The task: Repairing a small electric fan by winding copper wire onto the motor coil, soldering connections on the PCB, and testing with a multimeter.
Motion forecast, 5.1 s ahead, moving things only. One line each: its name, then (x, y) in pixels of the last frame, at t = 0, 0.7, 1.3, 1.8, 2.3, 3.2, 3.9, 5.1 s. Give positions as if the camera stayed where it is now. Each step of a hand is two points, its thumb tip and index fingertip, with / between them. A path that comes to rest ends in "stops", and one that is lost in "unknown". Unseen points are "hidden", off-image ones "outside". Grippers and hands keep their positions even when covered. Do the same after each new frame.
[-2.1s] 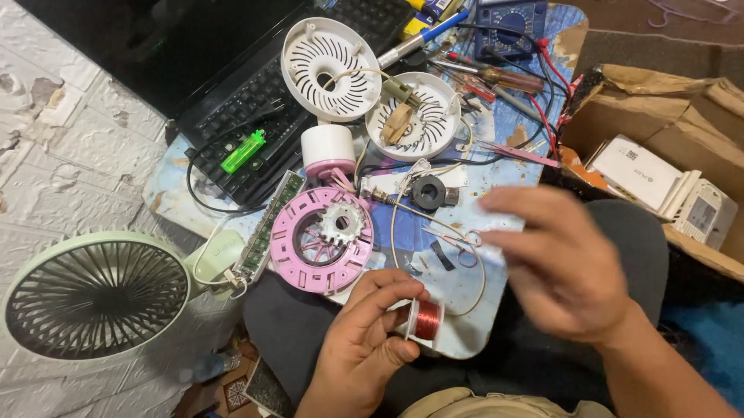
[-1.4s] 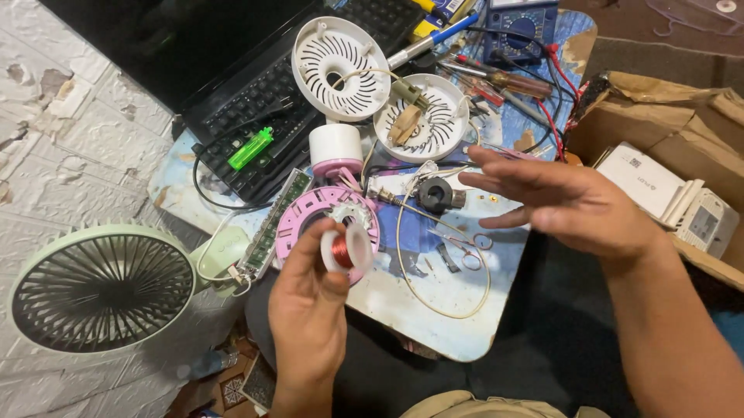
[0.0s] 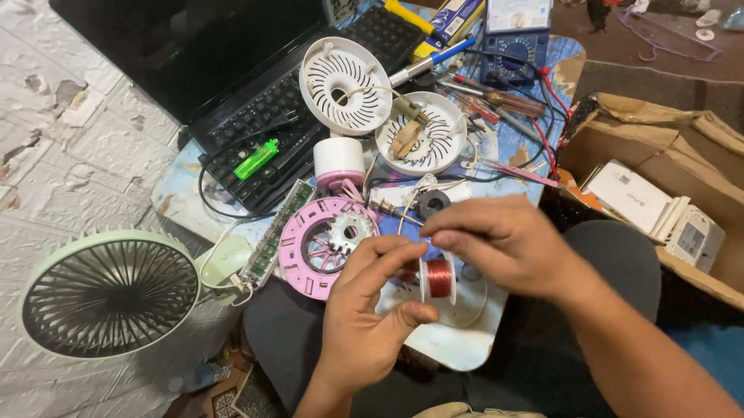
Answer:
white spool of copper wire: (437, 279) (438, 270) (432, 268) (451, 290) (453, 288) (458, 273) (435, 258) (458, 301)
left hand: (435, 305)/(426, 246) (440, 292)/(424, 240) (437, 291)/(417, 239) (449, 321)/(439, 262) (454, 313)/(441, 256) (459, 300)/(444, 248) (438, 283)/(420, 234) (445, 327)/(449, 267)
right hand: (438, 241)/(427, 235) (461, 283)/(453, 270) (441, 323)/(442, 327) (449, 264)/(435, 262) (465, 264)/(453, 256) (473, 287)/(451, 283) (450, 300)/(461, 304) (460, 271)/(447, 270)

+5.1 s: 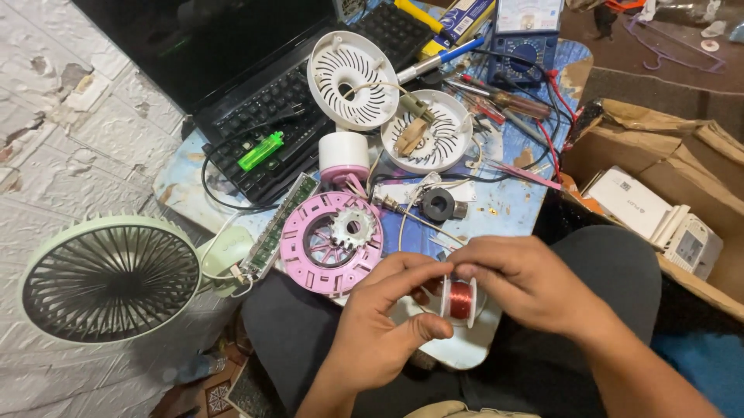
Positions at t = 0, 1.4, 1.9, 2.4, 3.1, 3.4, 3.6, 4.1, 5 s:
white spool of copper wire: (459, 300) (403, 286) (383, 289) stops
black motor coil bobbin with copper winding: (437, 204) (437, 204) (437, 204) (437, 203) (433, 205) (446, 191) (448, 194) (450, 201) (466, 222)
left hand: (446, 325)/(451, 266) (411, 306)/(393, 262) (393, 311)/(393, 276) (409, 290)/(394, 257) (400, 194)/(416, 169) (439, 234)/(434, 162) (456, 228)/(443, 169) (452, 235)/(449, 177) (457, 254)/(472, 194)
right hand: (462, 271)/(448, 269) (507, 258)/(499, 257) (487, 244)/(482, 241) (431, 229)/(442, 191) (441, 231)/(440, 178) (464, 222)/(453, 168) (465, 229)/(460, 183) (497, 210)/(470, 187) (503, 190)/(495, 182)

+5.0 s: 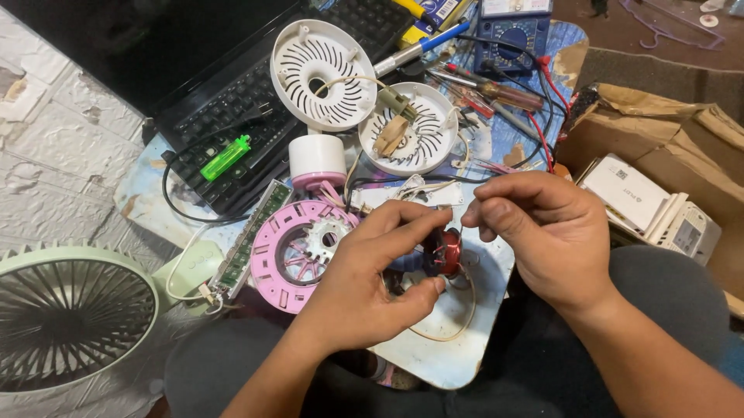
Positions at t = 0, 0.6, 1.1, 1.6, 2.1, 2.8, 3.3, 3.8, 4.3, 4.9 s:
black motor coil bobbin with copper winding: (443, 251) (437, 246) (442, 254) (430, 229) (392, 203) (378, 193) (397, 213) (406, 219) (420, 230) (431, 235)
left hand: (437, 279)/(452, 212) (430, 273)/(447, 210) (425, 278)/(453, 216) (434, 256)/(427, 207) (376, 212)/(384, 198) (361, 203)/(361, 183) (407, 234)/(384, 195) (416, 237)/(397, 205) (426, 250)/(419, 225) (432, 261)/(443, 244)
right hand: (488, 204)/(480, 194) (493, 207)/(492, 183) (476, 203)/(471, 179) (514, 238)/(514, 217) (530, 256)/(526, 229) (549, 253)/(548, 223) (545, 281)/(536, 258) (573, 273)/(559, 253) (469, 274)/(467, 250) (453, 260)/(457, 256)

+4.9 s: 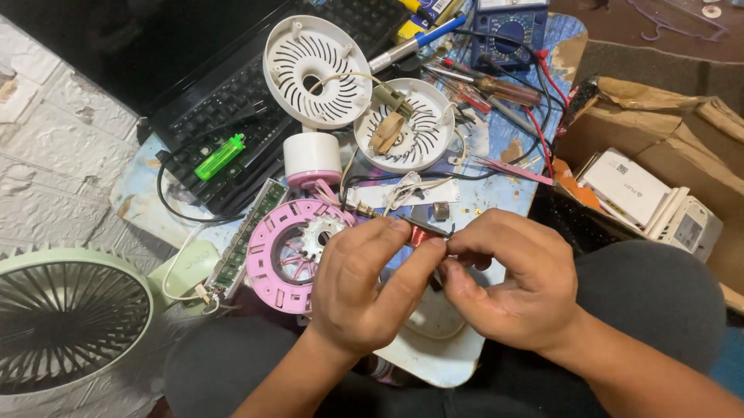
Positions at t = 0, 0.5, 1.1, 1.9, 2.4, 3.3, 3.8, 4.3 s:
black motor coil bobbin with copper winding: (423, 233) (423, 235) (423, 236) (411, 225) (420, 227) (387, 215) (387, 214) (377, 209)
left hand: (425, 259)/(436, 242) (422, 256)/(424, 239) (421, 252)/(423, 240) (415, 252)/(409, 206) (422, 248)/(417, 207) (385, 226)/(389, 198) (383, 224)/(389, 198) (374, 220)/(379, 196)
right hand: (446, 259)/(451, 254) (445, 258)/(448, 260) (454, 256)/(458, 258) (464, 217)/(459, 208) (444, 235)/(443, 231) (474, 211)/(471, 208) (540, 144)/(539, 136) (467, 212)/(463, 206)

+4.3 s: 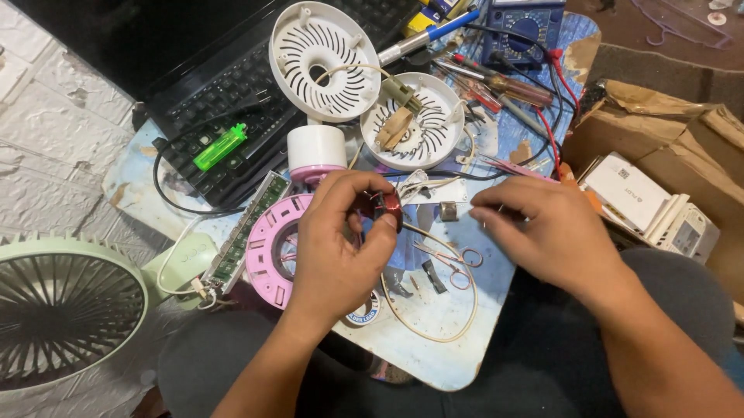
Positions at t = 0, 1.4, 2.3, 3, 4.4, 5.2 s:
black motor coil bobbin with copper winding: (387, 208) (350, 194) (423, 238) (429, 236) (451, 253) (454, 255)
small metal scissors: (453, 264) (459, 250) (449, 215) (476, 208) (494, 243) (503, 267)
left hand: (384, 219)/(389, 195) (349, 198)/(348, 171) (418, 238)/(429, 212) (409, 238)/(425, 207) (454, 258)/(458, 222) (453, 258)/(456, 223)
right hand: (477, 213)/(473, 207) (468, 262)/(454, 248) (449, 227)/(452, 224) (467, 219)/(463, 184) (487, 246)/(487, 237) (484, 252)/(485, 243)

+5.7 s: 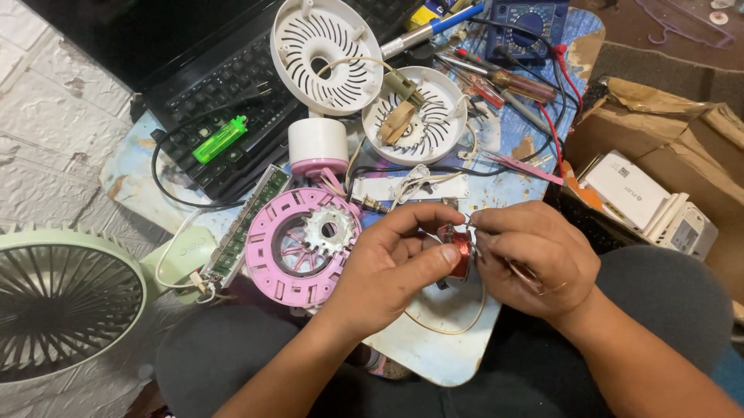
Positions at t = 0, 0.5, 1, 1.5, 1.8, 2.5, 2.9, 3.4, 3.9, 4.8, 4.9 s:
small metal scissors: (507, 261) (500, 261) (506, 249) (495, 253) (495, 253) (492, 255) (493, 263) (489, 263) (487, 263) (487, 260) (491, 257)
right hand: (476, 247)/(495, 245) (470, 245)/(485, 245) (491, 234)/(487, 226) (481, 247)/(481, 229) (481, 248)/(481, 230) (478, 249)/(479, 228) (484, 251)/(486, 237) (480, 252)/(482, 234) (481, 266)/(481, 235) (478, 256)/(478, 234) (486, 248)/(481, 229)

